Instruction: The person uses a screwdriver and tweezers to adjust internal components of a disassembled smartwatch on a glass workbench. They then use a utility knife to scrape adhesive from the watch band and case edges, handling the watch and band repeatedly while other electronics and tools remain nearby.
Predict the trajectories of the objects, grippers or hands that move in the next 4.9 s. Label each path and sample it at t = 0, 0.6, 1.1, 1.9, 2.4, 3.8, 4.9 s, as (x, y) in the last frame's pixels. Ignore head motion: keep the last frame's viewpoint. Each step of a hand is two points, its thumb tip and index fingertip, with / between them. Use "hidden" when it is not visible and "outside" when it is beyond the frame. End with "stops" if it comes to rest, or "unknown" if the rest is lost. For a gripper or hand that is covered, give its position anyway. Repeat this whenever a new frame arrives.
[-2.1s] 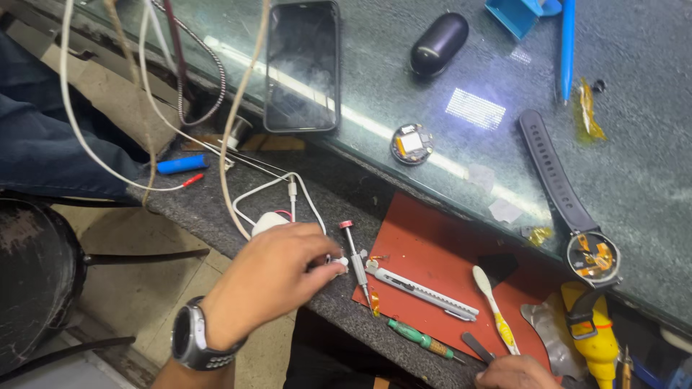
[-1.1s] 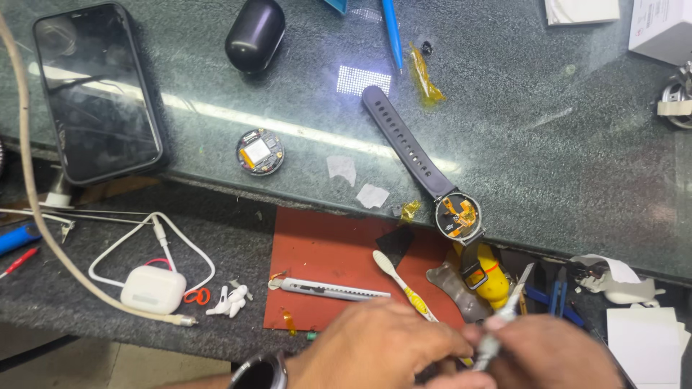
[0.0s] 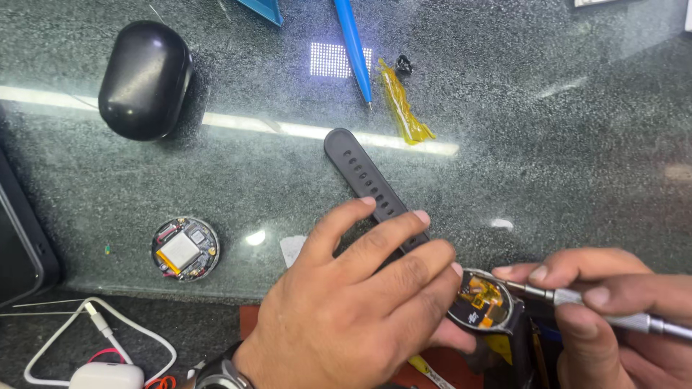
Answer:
silver precision screwdriver with red cap: (605, 313) (594, 311) (589, 311) (593, 315) (601, 330) outside outside
opened round smartwatch with black strap: (480, 300) (481, 305) (481, 306) (479, 308) (474, 313) (466, 286) (469, 300)
gold-handled pointed tool: hidden hidden hidden hidden hidden (536, 348) outside
left hand: (465, 342)/(451, 278) (445, 320)/(443, 284) (442, 306)/(439, 292) (442, 323)/(440, 290) (444, 336)/(443, 285) (454, 352)/(448, 283) (447, 349)/(445, 298)
right hand: (575, 302)/(594, 285) (569, 302)/(594, 291) (563, 302)/(584, 290) (569, 300)/(591, 287) (561, 313)/(591, 298) (536, 388)/(551, 359) (531, 341)/(556, 338)

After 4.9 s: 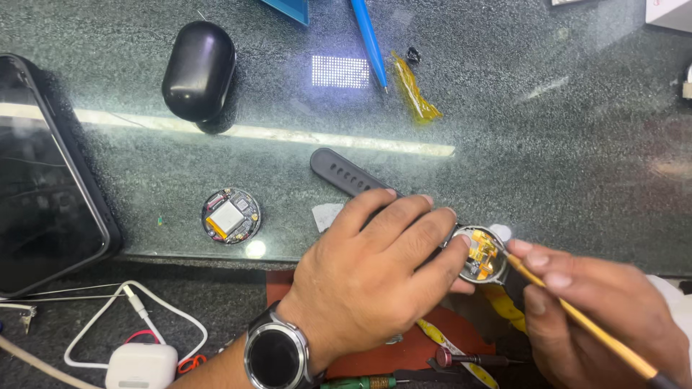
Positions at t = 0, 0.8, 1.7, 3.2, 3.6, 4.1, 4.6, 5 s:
silver precision screwdriver with red cap: (476, 360) (476, 360) (476, 360) (476, 360) (476, 360) (476, 360) (457, 370) (485, 338)
opened round smartwatch with black strap: (479, 255) (462, 251) (460, 249) (468, 252) (480, 260) (485, 255) stops
gold-handled pointed tool: (589, 324) (523, 334) (536, 325) (556, 326) (623, 340) (526, 336) (530, 335) (534, 335)
white and yellow toothbrush: (446, 344) (446, 344) (446, 344) (446, 344) (446, 344) (446, 344) (438, 335) (462, 323)
left hand: (465, 285)/(461, 241) (451, 278)/(450, 235) (449, 280)/(447, 234) (455, 286)/(454, 238) (462, 295)/(461, 247) (475, 289)/(469, 240) stops
right hand: (534, 282)/(555, 273) (480, 290)/(496, 280) (497, 290)/(509, 277) (505, 282)/(516, 272) (660, 363)/(630, 319) (530, 351)/(534, 326) outside/(451, 377) (465, 384)/(446, 355)

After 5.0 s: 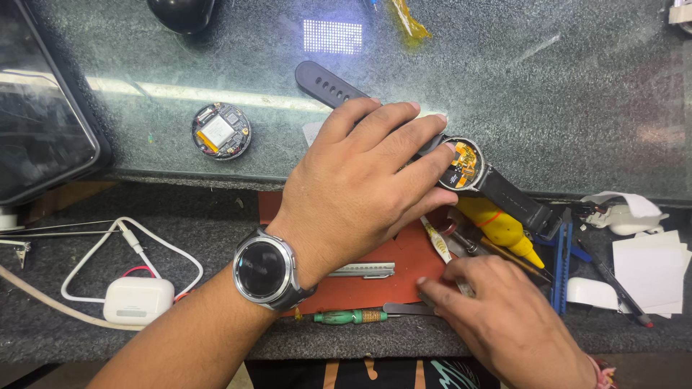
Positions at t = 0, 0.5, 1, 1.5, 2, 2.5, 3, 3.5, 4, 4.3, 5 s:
opened round smartwatch with black strap: (460, 164) (457, 165) (458, 158) (466, 156) (468, 156) (462, 156) (468, 153) (465, 145) stops
flat metal pry tool: (416, 309) (416, 309) (416, 308) hidden hidden hidden (575, 226) (560, 195) (557, 166) (554, 176) (555, 182)
left hand: (449, 202)/(443, 151) (448, 201)/(441, 150) (446, 197)/(442, 146) (454, 195)/(448, 142) (455, 196)/(451, 141) (448, 194)/(449, 135) (453, 191)/(449, 140) (454, 182)/(443, 131) (459, 177)/(441, 126) (454, 175)/(438, 133) (451, 172)/(434, 137)
right hand: (446, 315)/(429, 288) (469, 340)/(470, 317) (442, 335)/(438, 313) (452, 323)/(458, 309) (454, 318)/(452, 307) (454, 325)/(460, 313) (548, 218)/(599, 210) (523, 189)/(557, 174) (513, 174)/(543, 149) (500, 172)/(539, 154) (500, 173)/(530, 162)

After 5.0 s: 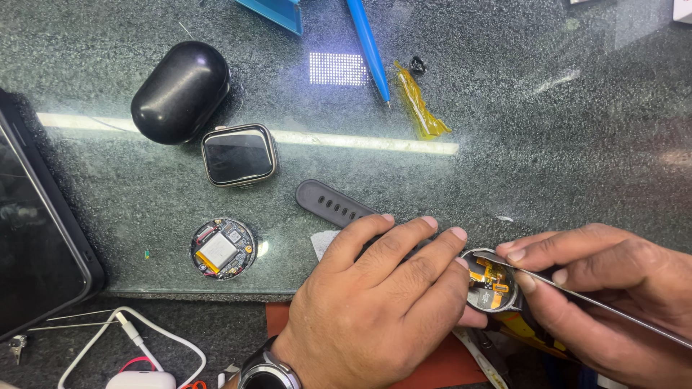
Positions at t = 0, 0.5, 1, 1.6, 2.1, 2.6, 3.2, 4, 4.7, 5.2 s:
opened round smartwatch with black strap: (490, 281) (483, 278) (481, 277) (483, 275) (473, 268) (472, 269) (475, 269) (478, 263) (470, 254) (468, 254)
flat metal pry tool: (595, 304) (595, 299) (595, 302) (594, 296) (606, 290) (607, 297) (619, 291) (613, 289) (599, 302) (588, 317)
right hand: (527, 274)/(563, 273) (532, 278)/(557, 278) (540, 277)/(562, 277) (536, 287)/(532, 293) (538, 274)/(561, 275) (537, 278)/(568, 279) (518, 262)/(552, 261) (508, 263)/(535, 263) (495, 262)/(522, 262) (484, 262)/(517, 265)

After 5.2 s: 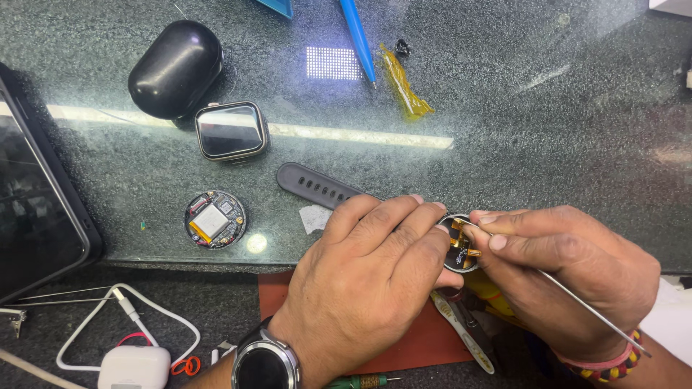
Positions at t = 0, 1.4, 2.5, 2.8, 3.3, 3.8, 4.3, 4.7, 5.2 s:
opened round smartwatch with black strap: (460, 244) (463, 247) (446, 229) (441, 226) stops
flat metal pry tool: (562, 287) (621, 238) (519, 359) (504, 365) stops
silver utility knife: (386, 344) (386, 344) (386, 344) (386, 344) (386, 344) (386, 344) (320, 367) (335, 371) outside
left hand: (460, 281)/(443, 236) (456, 286)/(444, 244) (470, 308)/(456, 253) (349, 367)/(354, 344) outside outside outside/(241, 363) outside/(271, 372) outside
right hand: (467, 240)/(497, 239) (545, 222)/(575, 219) (521, 377)/(528, 355) outside/(478, 377) outside/(458, 380) (437, 374)/(451, 362) (434, 371)/(445, 356) (441, 365)/(455, 359) outside

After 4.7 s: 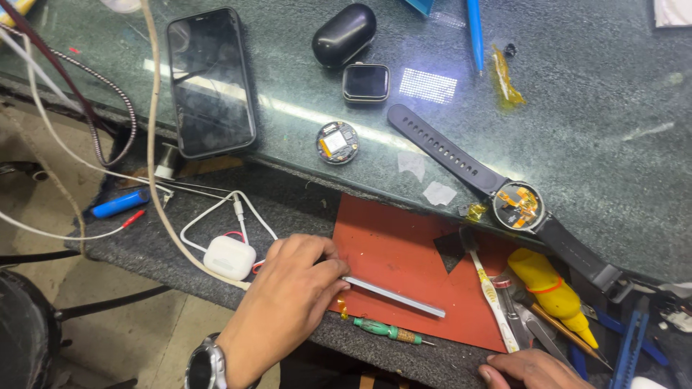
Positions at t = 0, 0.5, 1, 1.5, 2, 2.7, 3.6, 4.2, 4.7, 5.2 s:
opened round smartwatch with black strap: (518, 206) (518, 206) (520, 214) (536, 233) (542, 240) (538, 238) (542, 241) (544, 240) stops
silver utility knife: (391, 295) (503, 385) (682, 256) (652, 247) (652, 258) (649, 258) (653, 260) (652, 270) (667, 232) (659, 250)
left hand: (344, 290)/(344, 272) (471, 384)/(476, 356) (518, 235)/(535, 141) (509, 230)/(508, 149) (515, 227)/(512, 149) (515, 224)/(512, 151) (516, 229)/(511, 158) (517, 226)/(512, 153) (514, 221)/(512, 151) (512, 222)/(511, 150)
right hand: (478, 359)/(495, 358) outside/(535, 380) (595, 233)/(635, 210) (557, 212)/(584, 193) (560, 220)/(586, 203) (558, 214)/(586, 198) (561, 217)/(594, 199) (561, 222)/(591, 197) (573, 210)/(595, 195) (566, 211)/(594, 197)

